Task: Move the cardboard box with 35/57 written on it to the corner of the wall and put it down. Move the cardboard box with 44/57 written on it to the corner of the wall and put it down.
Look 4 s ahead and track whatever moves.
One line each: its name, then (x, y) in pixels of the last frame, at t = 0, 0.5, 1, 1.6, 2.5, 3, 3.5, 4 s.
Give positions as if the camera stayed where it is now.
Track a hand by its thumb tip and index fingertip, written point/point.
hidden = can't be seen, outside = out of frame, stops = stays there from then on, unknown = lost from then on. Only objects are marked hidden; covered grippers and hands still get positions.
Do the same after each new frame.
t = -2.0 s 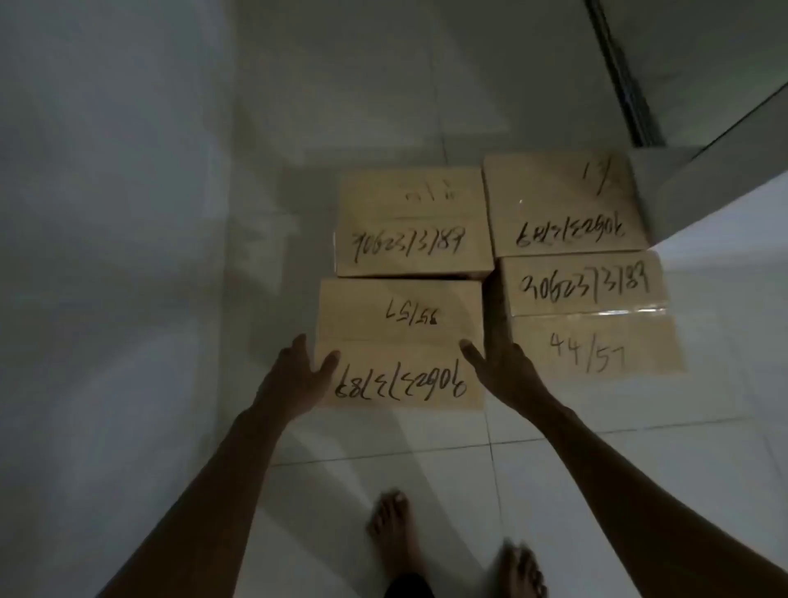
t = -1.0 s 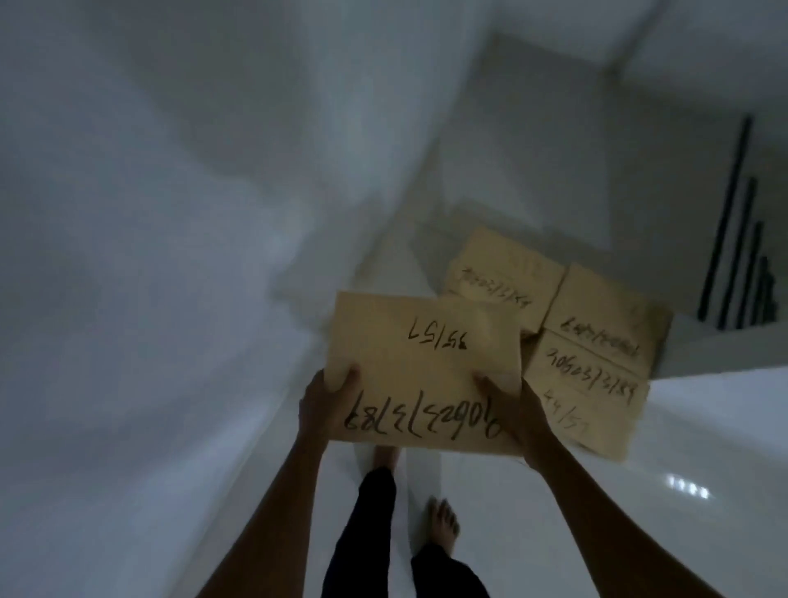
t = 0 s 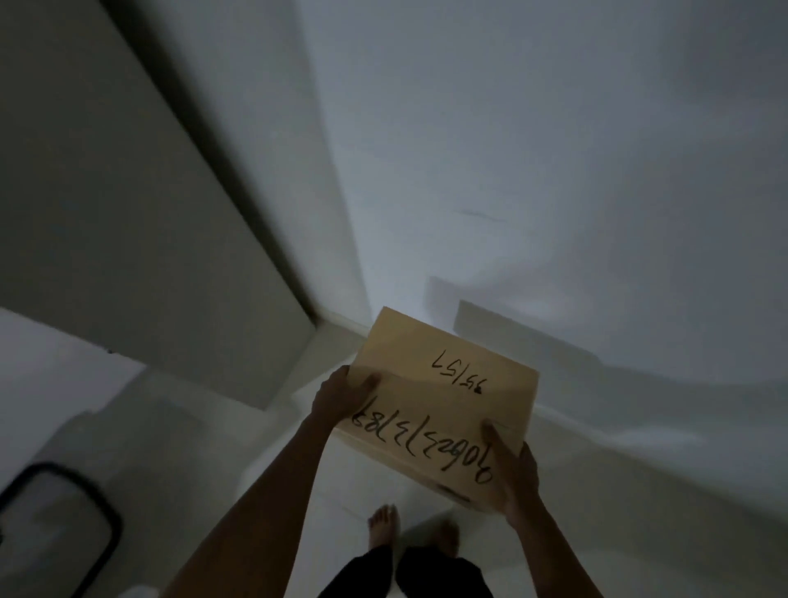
cardboard box marked 35/57: (437, 407) (354, 369) (348, 367) (337, 350) (329, 343) stops
left hand: (381, 372)/(351, 370) (305, 352)/(291, 356) (314, 361)/(309, 360) (311, 353)/(306, 336) (480, 404)/(486, 375) outside/(733, 578) outside outside
right hand: (481, 423)/(491, 435) (371, 366)/(389, 380) (356, 363)/(371, 370) (348, 354)/(363, 358) (531, 457)/(566, 475) outside outside outside

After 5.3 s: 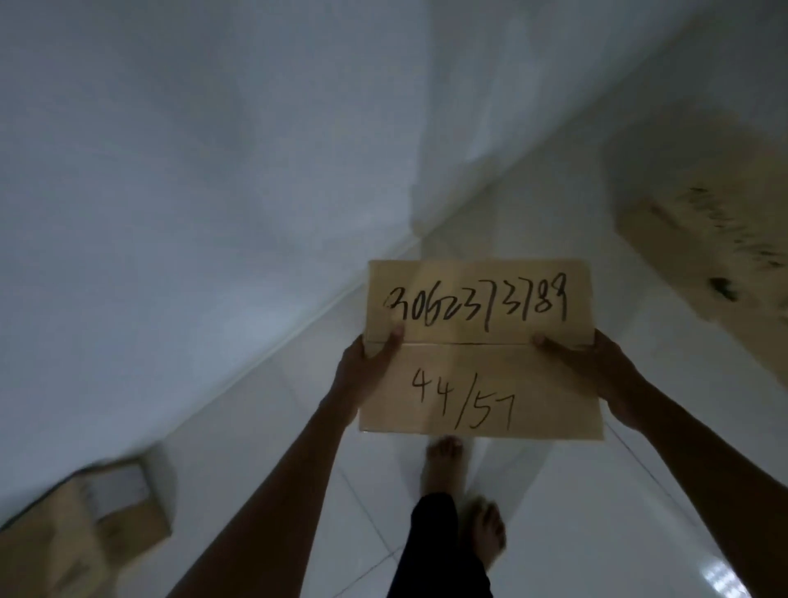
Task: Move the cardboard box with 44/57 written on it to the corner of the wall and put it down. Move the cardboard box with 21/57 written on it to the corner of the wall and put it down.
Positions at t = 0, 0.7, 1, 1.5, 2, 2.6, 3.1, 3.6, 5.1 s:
cardboard box marked 44/57: (480, 348) (234, 460) (178, 478) (171, 470) (151, 483) (140, 487) stops
cardboard box marked 21/57: (702, 234) (702, 234) (702, 234) (702, 234) (702, 234) (702, 234) (702, 234) (702, 234) (682, 209)
left hand: (405, 325)/(401, 332) (136, 500)/(152, 505) (112, 520)/(102, 521) (131, 516)/(98, 506) (125, 516)/(85, 509) (250, 442)/(229, 409) (651, 336)/(619, 274) (727, 205)/(698, 172) outside/(663, 138)
right hand: (535, 335)/(546, 320) (219, 451)/(256, 422) (163, 467)/(203, 437) (180, 460)/(203, 433) (166, 462)/(204, 428) (338, 403)/(372, 372) (770, 415)/outside outside outside

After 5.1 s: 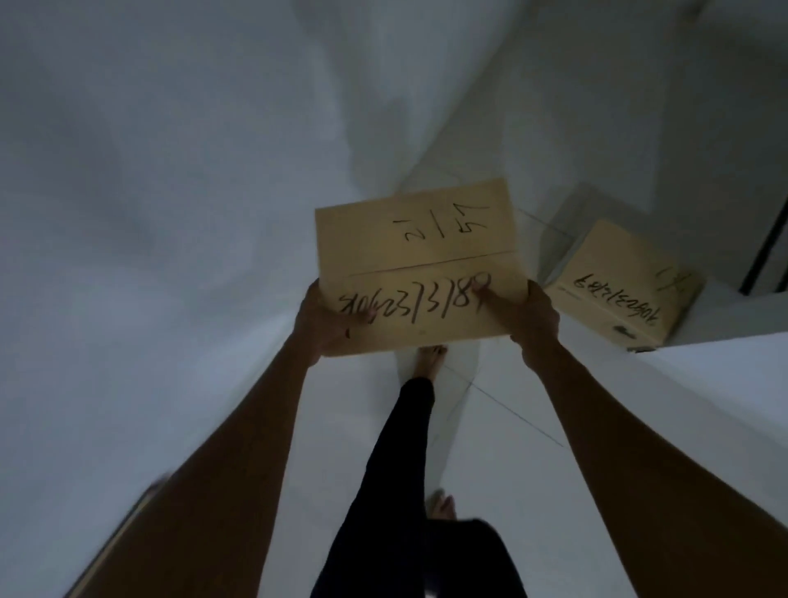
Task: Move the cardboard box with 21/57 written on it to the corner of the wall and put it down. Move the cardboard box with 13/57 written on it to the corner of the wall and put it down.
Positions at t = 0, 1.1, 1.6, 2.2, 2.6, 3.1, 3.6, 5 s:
cardboard box marked 21/57: (421, 266) outside outside outside outside outside outside hidden
left hand: (373, 306)/(336, 273) outside outside outside outside outside outside (204, 567)/(188, 444)
right hand: (474, 281)/(506, 288) outside outside outside outside outside outside (425, 550)/(520, 481)

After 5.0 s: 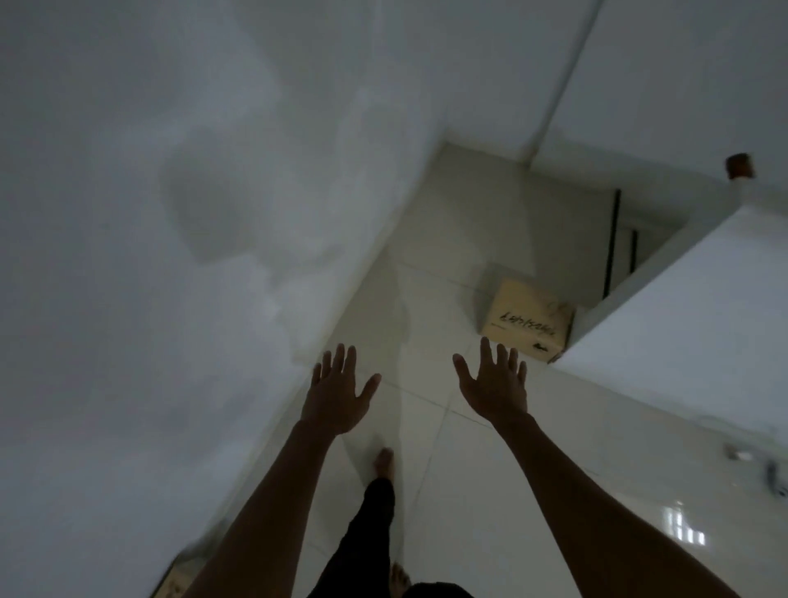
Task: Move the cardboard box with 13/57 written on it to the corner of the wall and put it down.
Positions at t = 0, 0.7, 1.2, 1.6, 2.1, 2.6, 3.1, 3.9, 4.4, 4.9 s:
cardboard box marked 13/57: (529, 319) (529, 319) (529, 319) (526, 318) (516, 317) (482, 277) (372, 363) outside outside outside
left hand: (377, 372)/(349, 343) (502, 261)/(483, 249) (502, 292)/(489, 288) (502, 296)/(489, 297) (499, 299)/(489, 296) (463, 271)/(439, 268) (363, 410)/(322, 414) outside outside outside
right hand: (459, 356)/(488, 337) (569, 273)/(588, 279) (551, 301)/(561, 316) (546, 318)/(563, 326) (538, 314)/(544, 322) (518, 268)/(530, 271) (411, 339)/(421, 321) (176, 597)/(201, 547) outside/(196, 589) outside/(190, 595)

